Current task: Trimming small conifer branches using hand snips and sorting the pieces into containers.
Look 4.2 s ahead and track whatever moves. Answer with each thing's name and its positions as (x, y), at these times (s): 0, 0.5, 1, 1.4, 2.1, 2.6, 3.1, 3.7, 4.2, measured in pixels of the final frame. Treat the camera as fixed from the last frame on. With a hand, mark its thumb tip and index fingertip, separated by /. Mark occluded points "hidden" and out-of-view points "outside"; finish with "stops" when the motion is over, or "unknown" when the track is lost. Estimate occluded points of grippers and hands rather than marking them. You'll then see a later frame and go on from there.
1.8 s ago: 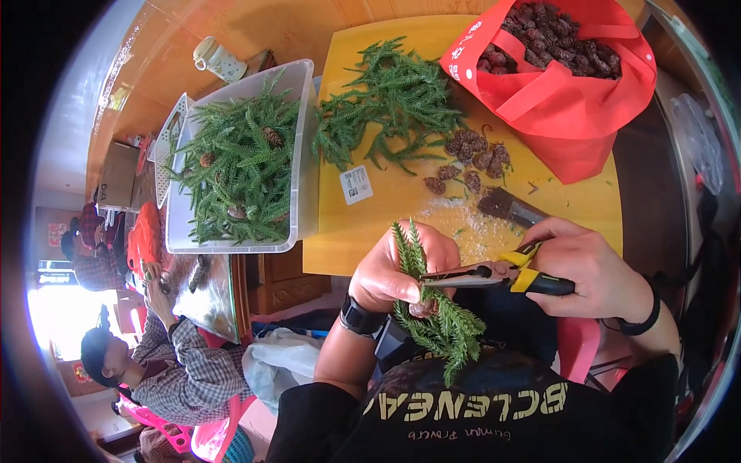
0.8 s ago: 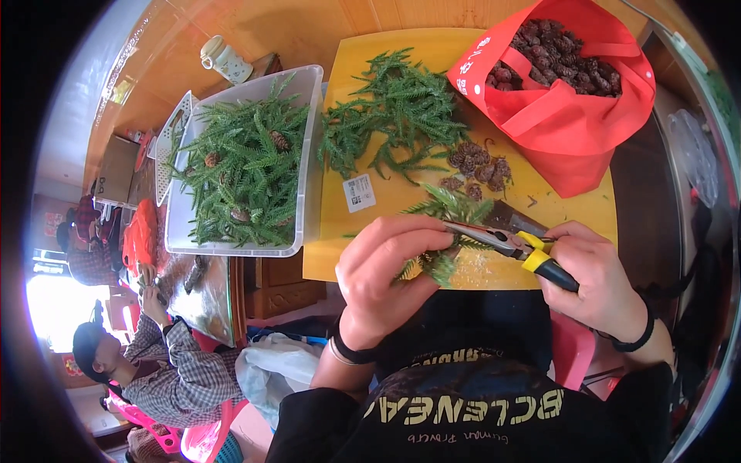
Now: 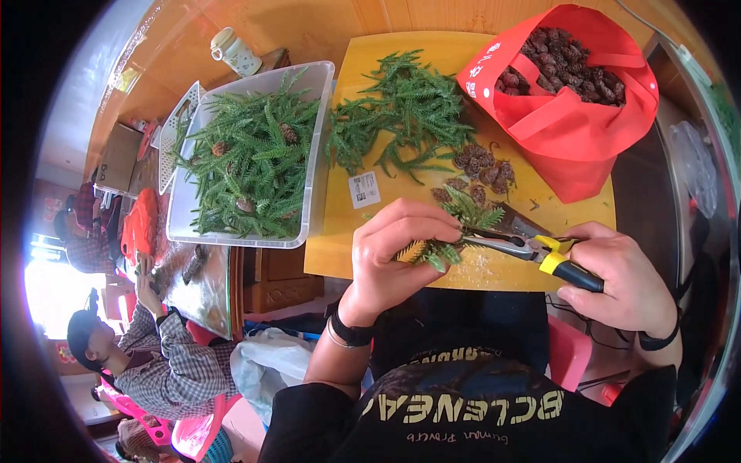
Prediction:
yellow and black needle-nose pliers: (538, 251) (544, 239) (518, 259) (513, 261) (529, 240) (536, 244) (535, 244) (519, 258) (520, 255)
conifer sprig bundle with pine cone: (452, 231) (450, 275) (456, 286) (457, 287) (452, 231) (453, 227) (455, 263) (456, 281) (456, 273)
left hand: (450, 247)/(447, 235) (421, 276)/(423, 249) (432, 285)/(434, 259) (437, 288)/(432, 259) (448, 249)/(452, 232) (448, 244)/(444, 223) (434, 266)/(431, 238) (434, 276)/(437, 245) (444, 274)/(439, 243)
right hand: (567, 296)/(580, 278) (572, 281)/(572, 259) (541, 295)/(541, 274) (533, 293)/(545, 275) (555, 269)/(570, 262) (559, 288)/(582, 276) (558, 283)/(561, 263) (540, 288)/(565, 272) (543, 281)/(564, 275)

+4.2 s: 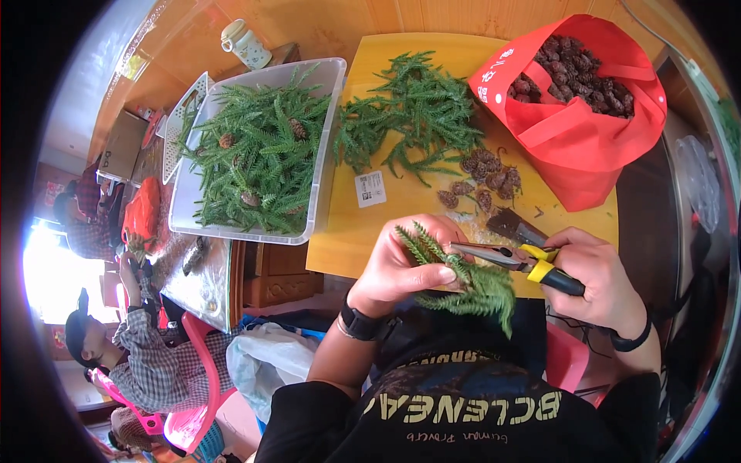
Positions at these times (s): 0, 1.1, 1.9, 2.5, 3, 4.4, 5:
conifer sprig bundle with pine cone: (461, 278) (465, 287) (456, 304) (450, 310) (456, 270) (454, 314) (451, 312)
left hand: (449, 278)/(445, 247) (450, 270)/(455, 245) (444, 268)/(456, 263) (443, 281)/(452, 273) (451, 271)/(442, 251) (443, 279)/(446, 284) (446, 271)/(446, 282)
right hand: (545, 289)/(566, 283) (557, 302)/(548, 273) (545, 300)/(537, 280) (539, 292)/(548, 280) (540, 303)/(549, 290) (540, 302)/(544, 285) (539, 296)/(545, 281)

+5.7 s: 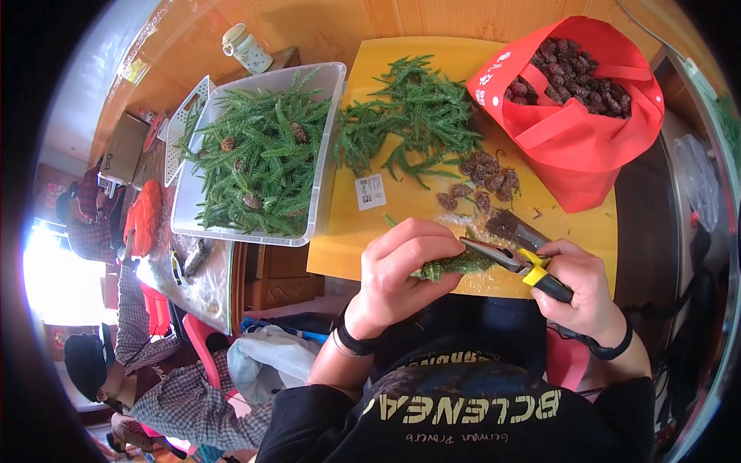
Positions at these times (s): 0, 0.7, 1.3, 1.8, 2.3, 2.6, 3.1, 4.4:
yellow and black needle-nose pliers: (523, 265) (521, 274) (521, 267) (521, 260) (518, 267) (518, 270) (523, 267) (524, 246)
conifer sprig bundle with pine cone: (450, 264) (444, 315) (460, 305) (460, 257) (452, 310) (443, 313) (447, 310) (456, 275)
left hand: (463, 275)/(448, 255) (441, 283)/(449, 284) (453, 276)/(457, 263) (459, 267)/(455, 247) (445, 280)/(452, 264) (439, 277)/(448, 273) (443, 275)/(461, 276) (444, 252)/(450, 234)
right hand: (537, 297)/(549, 292) (536, 301)/(547, 288) (535, 300)/(533, 287) (531, 297)/(547, 293) (532, 304)/(531, 287) (531, 307)/(534, 290) (535, 298)/(539, 282) (540, 280)/(538, 257)

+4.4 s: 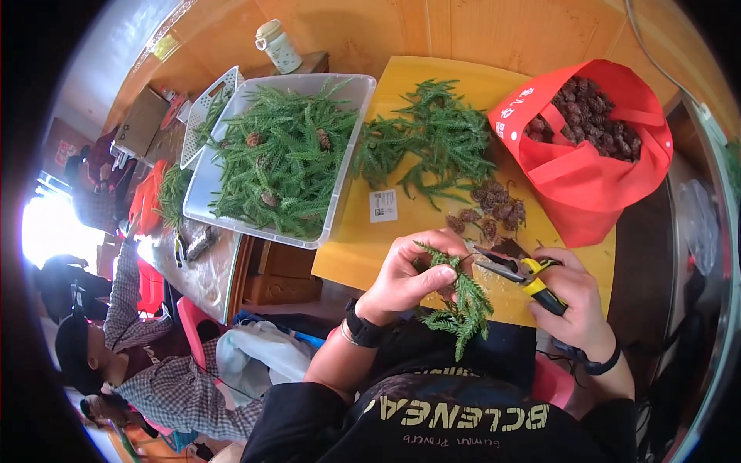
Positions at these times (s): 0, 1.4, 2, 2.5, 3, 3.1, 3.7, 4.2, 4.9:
yellow and black needle-nose pliers: (524, 275) (527, 290) (525, 284) (528, 289) (527, 283) (527, 280) (525, 275) (525, 278) (528, 280)
conifer sprig bundle with pine cone: (461, 295) (458, 313) (460, 299) (464, 289) (460, 276) stops
left hand: (453, 273)/(459, 257) (456, 293)/(464, 287) (462, 294)/(461, 275) (466, 302)/(463, 274) (468, 286)/(460, 266) (471, 281)/(462, 261) (449, 266)/(454, 255) (458, 281)/(446, 267) (455, 278)/(442, 271)
right hand: (535, 309)/(536, 288) (532, 321)/(543, 309) (533, 317)/(539, 302) (536, 319)/(548, 311) (540, 304)/(557, 306) (539, 303)/(558, 306) (537, 300)/(560, 301) (540, 310)/(560, 304) (543, 313)/(567, 304)

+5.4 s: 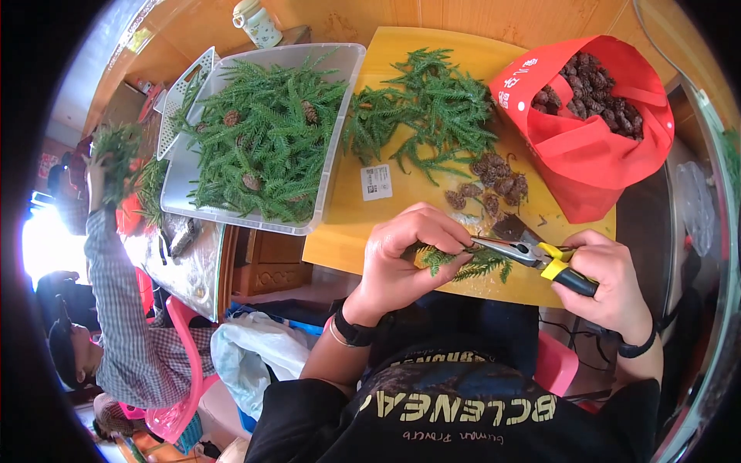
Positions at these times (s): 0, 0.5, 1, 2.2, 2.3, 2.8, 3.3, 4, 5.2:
yellow and black needle-nose pliers: (542, 258) (549, 278) (556, 301) (556, 335) (551, 335) (554, 257) (551, 250) (547, 252) (546, 243)
conifer sprig bundle with pine cone: (467, 259) (472, 250) (486, 257) (474, 299) (472, 296) (470, 269) (467, 263) (467, 262) (465, 257)
left hand: (463, 260)/(451, 253) (472, 264)/(458, 260) (484, 289)/(470, 276) (472, 320)/(450, 308) (473, 324)/(450, 310) (467, 269)/(444, 260) (472, 258)/(450, 255) (477, 253)/(460, 249) (472, 244)/(453, 243)
right hand: (560, 289)/(583, 282) (566, 306)/(589, 291) (574, 331)/(574, 327) (597, 360)/(591, 388) (594, 363)/(584, 391) (566, 310)/(578, 276) (566, 295)/(575, 264) (565, 285)/(589, 275) (565, 281)/(585, 267)

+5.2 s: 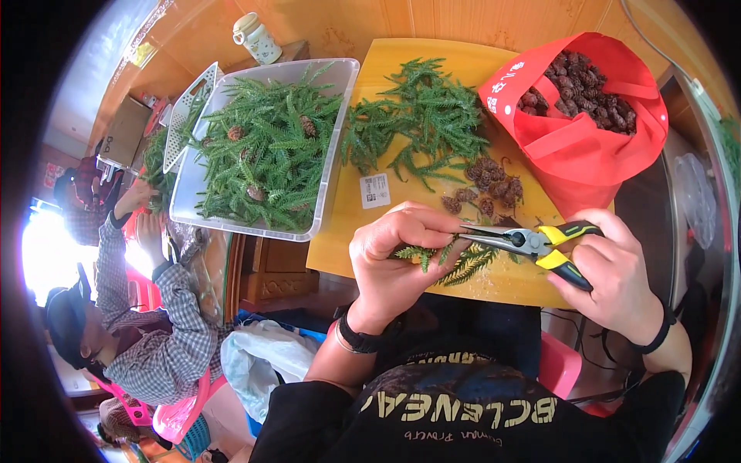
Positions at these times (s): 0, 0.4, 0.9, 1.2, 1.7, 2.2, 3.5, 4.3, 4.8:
yellow and black needle-nose pliers: (536, 242) (545, 239) (549, 236) (548, 236) (551, 241) (549, 245) (550, 253) (542, 264) (542, 249)
conifer sprig bundle with pine cone: (454, 257) (459, 243) (455, 238) (455, 242) (457, 250) (463, 264) (472, 290) (466, 293) (461, 264)
left hand: (461, 245)/(441, 244) (461, 247)/(451, 244) (460, 254)/(458, 248) (458, 250)/(454, 248) (464, 247)/(452, 251) (467, 256)/(450, 253) (467, 270)/(450, 260) (464, 283)/(446, 270) (465, 252)/(449, 255)
right hand: (558, 279)/(577, 263) (572, 263)/(584, 248) (578, 258)/(592, 243) (580, 254)/(593, 239) (581, 258)/(599, 246) (572, 271)/(592, 247) (565, 287)/(587, 256) (557, 291)/(576, 264) (559, 287)/(582, 264)

